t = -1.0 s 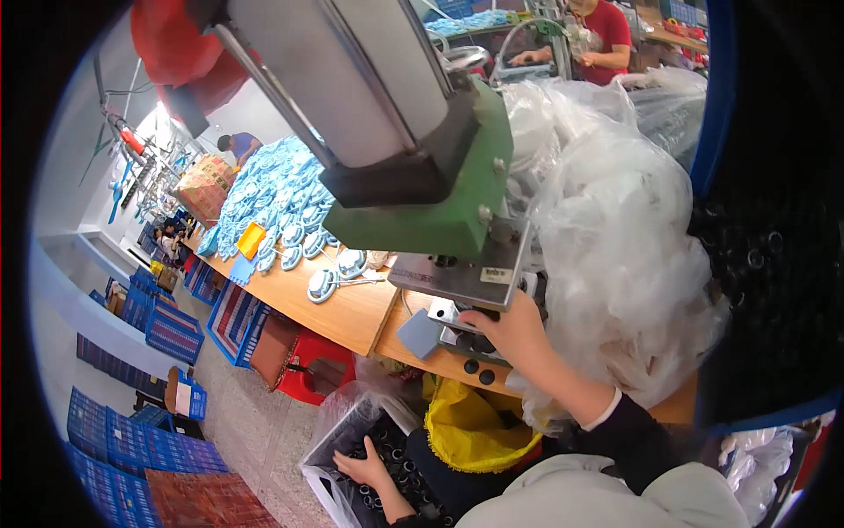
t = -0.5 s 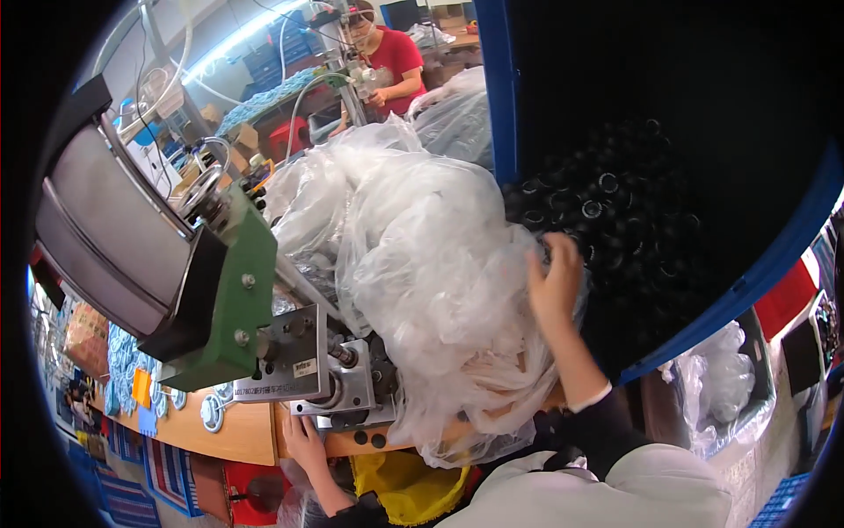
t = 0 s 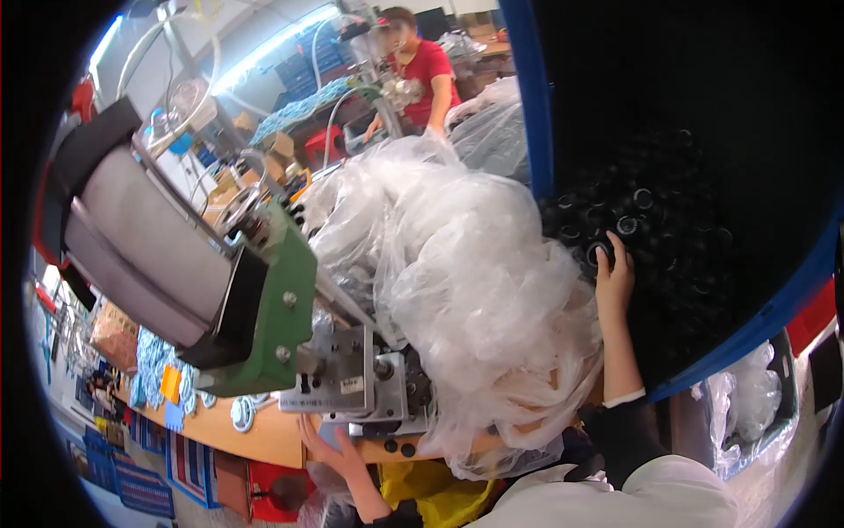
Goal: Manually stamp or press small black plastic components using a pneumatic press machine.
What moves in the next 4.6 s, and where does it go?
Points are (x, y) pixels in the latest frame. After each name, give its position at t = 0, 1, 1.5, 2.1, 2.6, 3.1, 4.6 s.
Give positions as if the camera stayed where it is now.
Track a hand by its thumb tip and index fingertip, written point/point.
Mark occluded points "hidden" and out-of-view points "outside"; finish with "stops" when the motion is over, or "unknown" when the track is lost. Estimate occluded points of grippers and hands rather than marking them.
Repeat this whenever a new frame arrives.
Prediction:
round black plastic cap: (599, 253) (376, 400) hidden hidden (354, 404) hidden hidden
round black plastic cap: hidden hidden hidden (610, 266) (465, 368) (373, 400) hidden
left hand: (333, 423)/(306, 415) (329, 467)/(305, 467) (339, 422)/(326, 413) (334, 420)/(307, 410) (363, 389)/(342, 387) (338, 510)/(317, 521) (406, 454)/(404, 446)
right hand: (598, 253)/(609, 241) (365, 412)/(365, 384) (613, 265)/(636, 249) (596, 267)/(610, 257) (464, 392)/(475, 356) (367, 409)/(365, 380) (526, 295)/(542, 275)

